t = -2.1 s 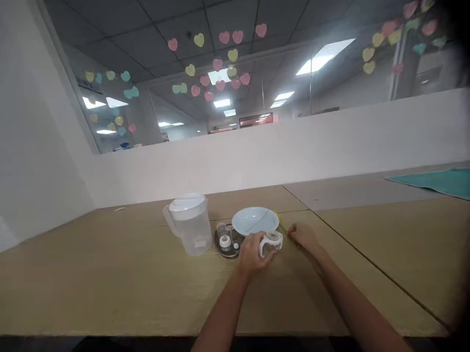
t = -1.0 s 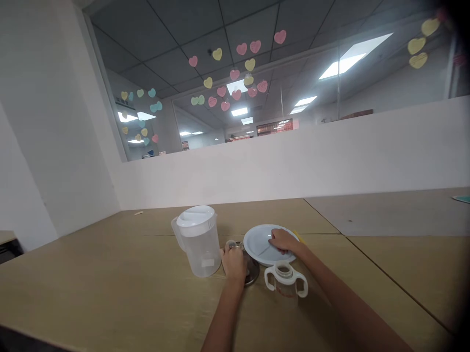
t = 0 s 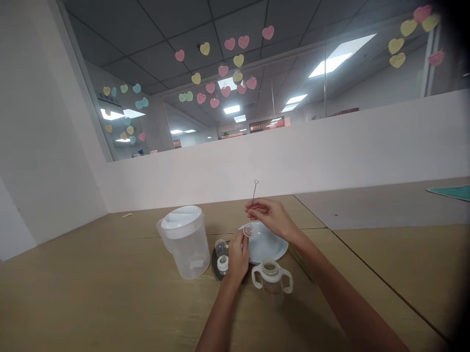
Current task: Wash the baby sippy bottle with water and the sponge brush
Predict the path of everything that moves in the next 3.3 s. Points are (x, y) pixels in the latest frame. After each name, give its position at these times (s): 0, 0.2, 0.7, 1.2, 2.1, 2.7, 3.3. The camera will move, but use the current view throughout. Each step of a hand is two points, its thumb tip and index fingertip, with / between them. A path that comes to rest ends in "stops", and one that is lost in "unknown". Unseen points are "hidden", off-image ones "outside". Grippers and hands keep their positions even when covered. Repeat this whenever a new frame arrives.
thin wire straw brush: (253, 198) (256, 196) (248, 215) (246, 225) (249, 230) (252, 231) hidden
right hand: (249, 211)/(247, 209) (251, 208)/(249, 208) (249, 224)/(244, 226) (246, 225)/(252, 236) (246, 228)/(250, 237) (252, 230)/(251, 235) (248, 228)/(239, 226)

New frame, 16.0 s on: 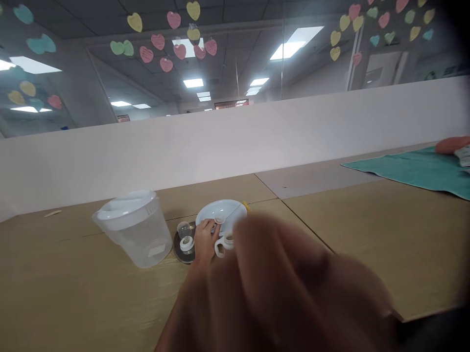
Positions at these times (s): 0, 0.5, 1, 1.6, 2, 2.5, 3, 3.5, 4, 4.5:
clear weighted straw with disc top: (216, 221) (214, 220) (221, 216) (224, 229) (216, 206) (220, 216) (230, 235) (229, 254) stops
white screw collar with clear nipple: (187, 243) hidden hidden hidden hidden (188, 242) (190, 238) (200, 232) (194, 233) (202, 226)

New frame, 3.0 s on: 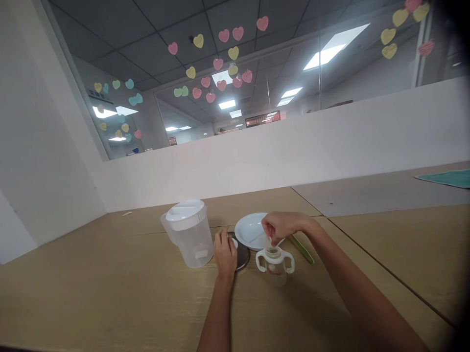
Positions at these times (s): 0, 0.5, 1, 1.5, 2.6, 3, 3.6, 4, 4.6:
clear weighted straw with disc top: (274, 244) (273, 263) stops
white screw collar with clear nipple: (234, 242) (245, 237) (240, 237) (248, 232) (250, 230) (249, 229) (243, 223) (255, 216) (252, 223)
left hand: (229, 237)/(229, 226) (238, 242)/(240, 234) (229, 238)/(231, 231) (238, 242)/(245, 237) (247, 242)/(257, 239) (245, 242)/(252, 234) (244, 238)/(242, 227) (247, 238)/(247, 230) (244, 237)/(244, 232)
right hand: (276, 246)/(271, 237) (259, 236)/(250, 227) (243, 249)/(231, 239) unknown

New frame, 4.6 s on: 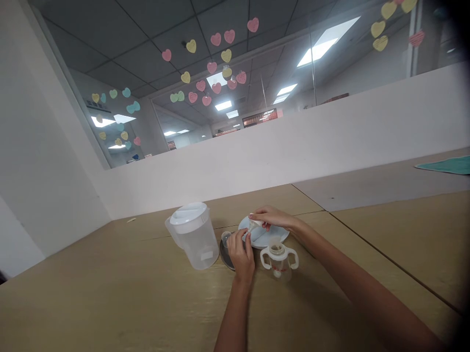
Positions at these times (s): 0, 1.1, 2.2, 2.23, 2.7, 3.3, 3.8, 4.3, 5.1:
white screw collar with clear nipple: (255, 222) (257, 230) (255, 234) (255, 234) (265, 209) (275, 236) (270, 240) (275, 244) (276, 245)
left hand: (248, 236)/(248, 231) (251, 236)/(249, 232) (244, 237)/(248, 236) (244, 237)/(247, 235) (252, 236)/(253, 236) (281, 259)/(270, 238) (283, 260)/(271, 241) stops
right hand: (250, 216)/(256, 224) (251, 223)/(254, 226) (247, 227)/(260, 234) (248, 226)/(260, 232) (266, 214)/(260, 207) (275, 240)/(273, 231) (273, 245)/(268, 234) (282, 249)/(270, 238) (266, 237)/(265, 232)

